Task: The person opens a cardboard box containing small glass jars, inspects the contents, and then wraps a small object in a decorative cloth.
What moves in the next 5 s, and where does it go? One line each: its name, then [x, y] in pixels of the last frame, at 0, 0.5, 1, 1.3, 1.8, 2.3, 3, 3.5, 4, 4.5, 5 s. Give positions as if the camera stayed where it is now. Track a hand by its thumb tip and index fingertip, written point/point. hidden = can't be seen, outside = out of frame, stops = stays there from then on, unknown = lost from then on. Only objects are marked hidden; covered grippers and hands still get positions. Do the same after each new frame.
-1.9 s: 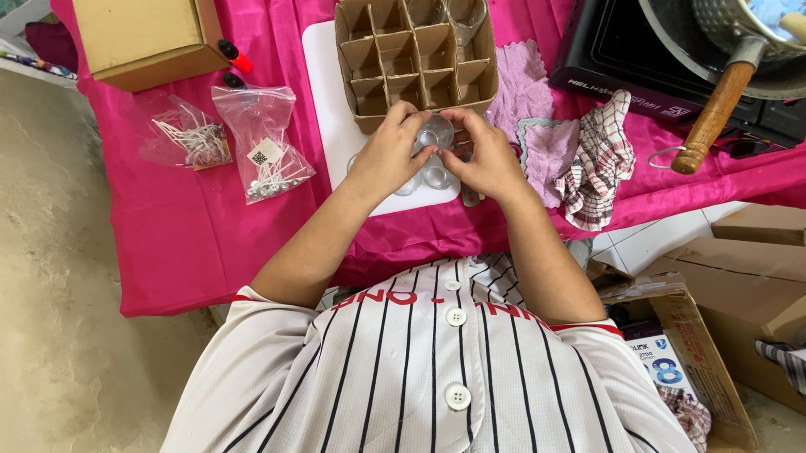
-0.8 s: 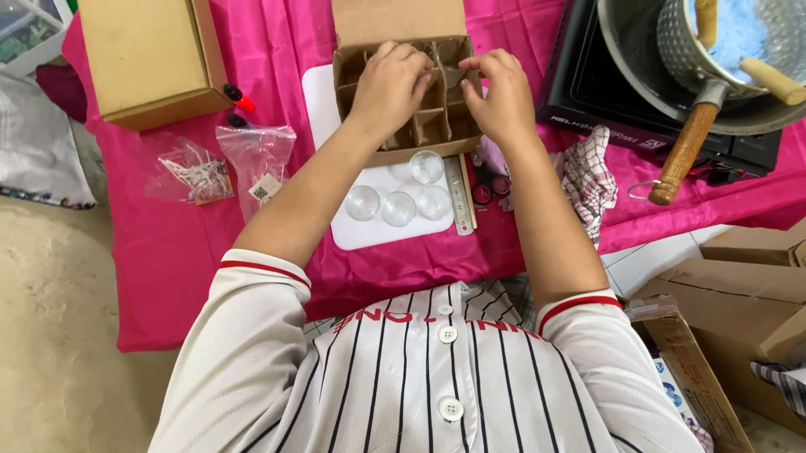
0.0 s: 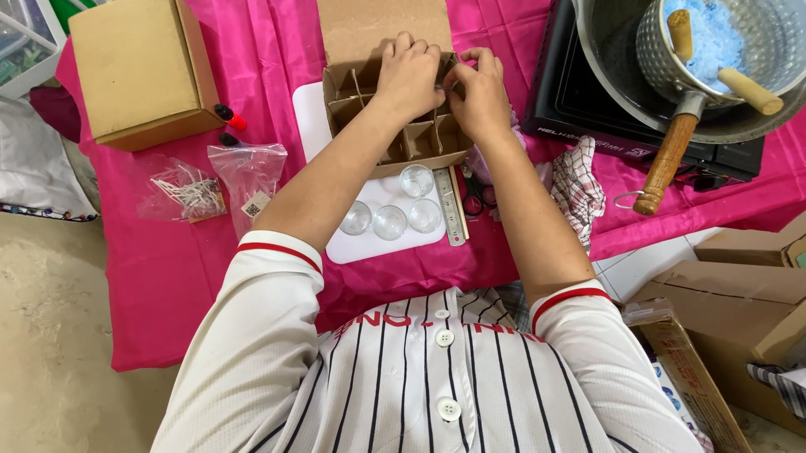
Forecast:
small clear glass: [438, 86] [438, 85] [429, 93] [404, 138] [382, 179] stops
left hand: [440, 94]/[431, 63] [438, 93]/[444, 57] [435, 114]/[435, 62] [411, 158]/[403, 104] [390, 197]/[380, 147] [381, 203]/[373, 155] [376, 211]/[372, 170] [381, 200]/[372, 162] [373, 206]/[372, 166] [374, 208]/[371, 170] [378, 192]/[373, 160]
right hand: [457, 94]/[449, 87] [453, 97]/[451, 89] [439, 109]/[442, 106] [414, 153]/[417, 124] [401, 193]/[380, 145] [397, 202]/[379, 162] [398, 204]/[377, 166] [396, 193]/[373, 158] [398, 200]/[388, 178] [401, 202]/[392, 181] [398, 196]/[391, 176]

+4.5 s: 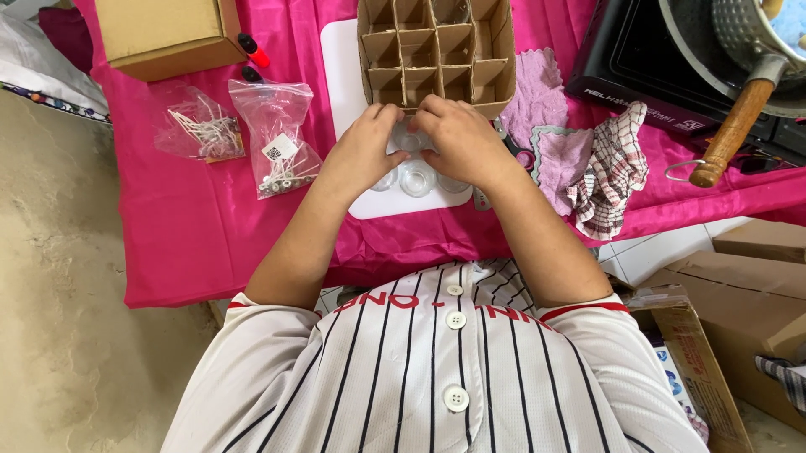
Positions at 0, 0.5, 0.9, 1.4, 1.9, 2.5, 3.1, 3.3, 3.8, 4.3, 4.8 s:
small clear glass: [450, 9] [450, 9] [450, 9] [449, 8] [453, 9] [455, 10] outside outside [416, 76] [374, 112] [372, 124]
left hand: [401, 161]/[401, 119] [408, 141]/[406, 105] [442, 42]/[444, 31] [432, 21]/outside [440, 28]/outside [435, 22]/outside [460, 10]/outside [464, 13]/outside [421, 112]/[407, 37] [384, 140]/[371, 78] [379, 152]/[374, 103]
right hand: [429, 157]/[422, 133] [429, 148]/[424, 125] [475, 45]/[463, 34] [469, 17]/outside [486, 18]/outside [469, 31]/outside [472, 14]/outside [470, 15]/outside [422, 102]/[424, 46] [402, 126]/[390, 85] [412, 130]/[384, 115]

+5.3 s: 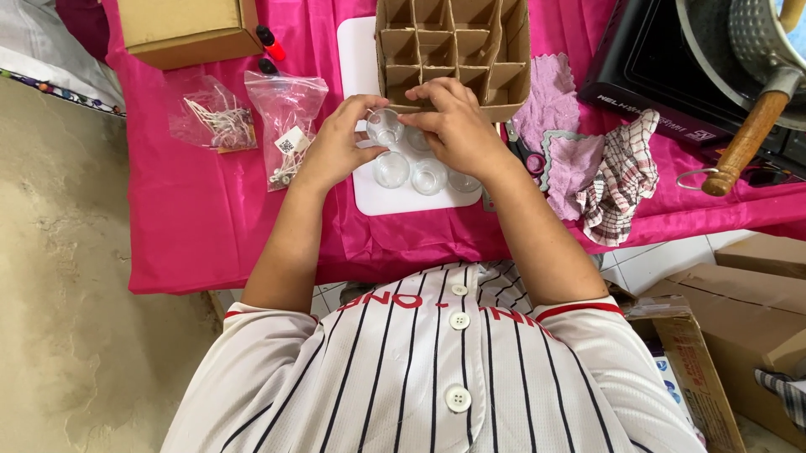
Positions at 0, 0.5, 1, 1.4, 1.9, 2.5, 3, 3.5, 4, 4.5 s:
cardboard box with dividers: [452, 49] [453, 49] [450, 50] [450, 50] [454, 53] [456, 52] [455, 50] [455, 47] [455, 44] outside
left hand: [388, 151]/[388, 105] [373, 156]/[383, 92] [390, 40]/[374, 14] outside [385, 1]/outside outside [390, 45]/[381, 36] [396, 51]/[382, 28] [398, 59]/[388, 32] outside
right hand: [421, 129]/[397, 118] [433, 121]/[404, 108] [518, 34]/outside [520, 18]/outside [528, 27]/outside [531, 21]/outside [531, 52]/[535, 32] [508, 67]/[532, 31] [509, 65]/[531, 31] outside

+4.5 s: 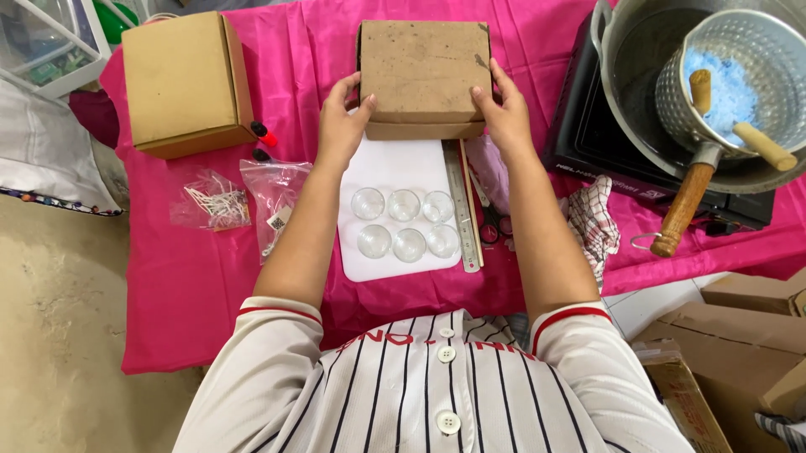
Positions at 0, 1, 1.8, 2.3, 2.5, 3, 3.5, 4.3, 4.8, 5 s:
cardboard box with dividers: [424, 78] [422, 34] [421, 36] [410, 98] stops
left hand: [373, 97]/[359, 72] [376, 55]/[362, 33] [378, 60]/[355, 40] [390, 149]/[381, 118] [397, 191]/[382, 150] [401, 258]/[374, 181] [405, 265]/[373, 189] [402, 264]/[372, 186] [480, 275]/[486, 246] [536, 277]/[554, 248]
right hand: [474, 88]/[492, 59] [470, 39]/[481, 21] [472, 56]/[491, 29] [457, 135]/[460, 109] [441, 179]/[439, 154] [420, 252]/[424, 190] [422, 234]/[430, 195] [440, 226]/[447, 186] [567, 227]/[577, 211] [587, 236]/[611, 219]

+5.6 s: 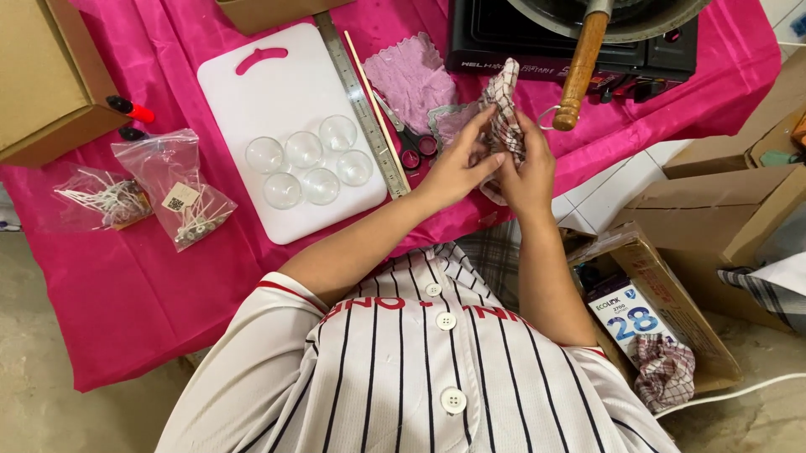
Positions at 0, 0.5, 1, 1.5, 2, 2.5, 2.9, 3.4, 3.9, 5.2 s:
small clear glass: [354, 167] [354, 167] [354, 167] [360, 168] [368, 139] [393, 134] [390, 127] [398, 119] [399, 119] [408, 117]
white and maroon checkered cloth: [501, 122] [432, 107] [392, 137] [395, 142] [404, 137] [415, 132] [410, 131] [414, 139] [411, 142] [415, 134]
left hand: [503, 161]/[498, 104] [430, 157]/[420, 107] [358, 196]/[356, 151] [346, 191]/[357, 154] [399, 167]/[371, 112] [406, 135]/[388, 104] [408, 144]/[377, 81] [415, 136]/[404, 80] [420, 127]/[414, 92] [401, 131]/[418, 89]
right hand: [505, 152]/[516, 114] [438, 124]/[452, 123] [408, 143]/[425, 143] [410, 156]/[425, 154] [426, 156]/[424, 156] [415, 123]/[427, 121] [430, 103]/[413, 95] [418, 103]/[406, 115] [424, 96]/[418, 116] [443, 70]/[392, 84]

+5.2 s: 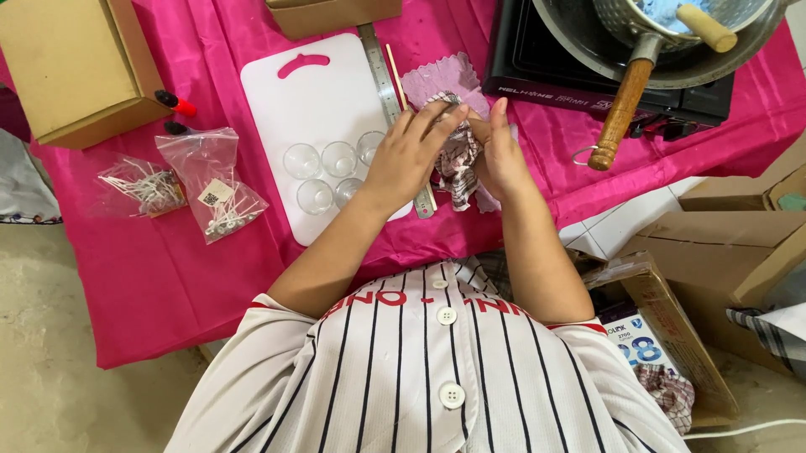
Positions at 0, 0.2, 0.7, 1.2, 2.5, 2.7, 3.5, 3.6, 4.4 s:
small clear glass: [450, 136] [451, 137] [434, 125] [427, 122] [424, 109] [417, 105] [431, 122] [433, 122] [427, 128]
white and maroon checkered cloth: [457, 155] [460, 157] [443, 125] [432, 124] [453, 121] [445, 124] [445, 137] [444, 138] [457, 121]
left hand: [439, 147]/[463, 110] [449, 149]/[462, 108] [431, 95]/[446, 108] [405, 87]/[419, 88] [418, 112]/[415, 88] [433, 112]/[409, 84] [445, 131]/[429, 106] [449, 131]/[433, 107] [441, 128]/[435, 117]
right hand: [495, 99]/[437, 102] [485, 113]/[461, 114] [433, 128]/[420, 143] [448, 118]/[430, 154] [487, 114]/[457, 102] [478, 122]/[446, 106] [434, 148]/[431, 138] [434, 140]/[435, 137] [461, 150]/[447, 125]

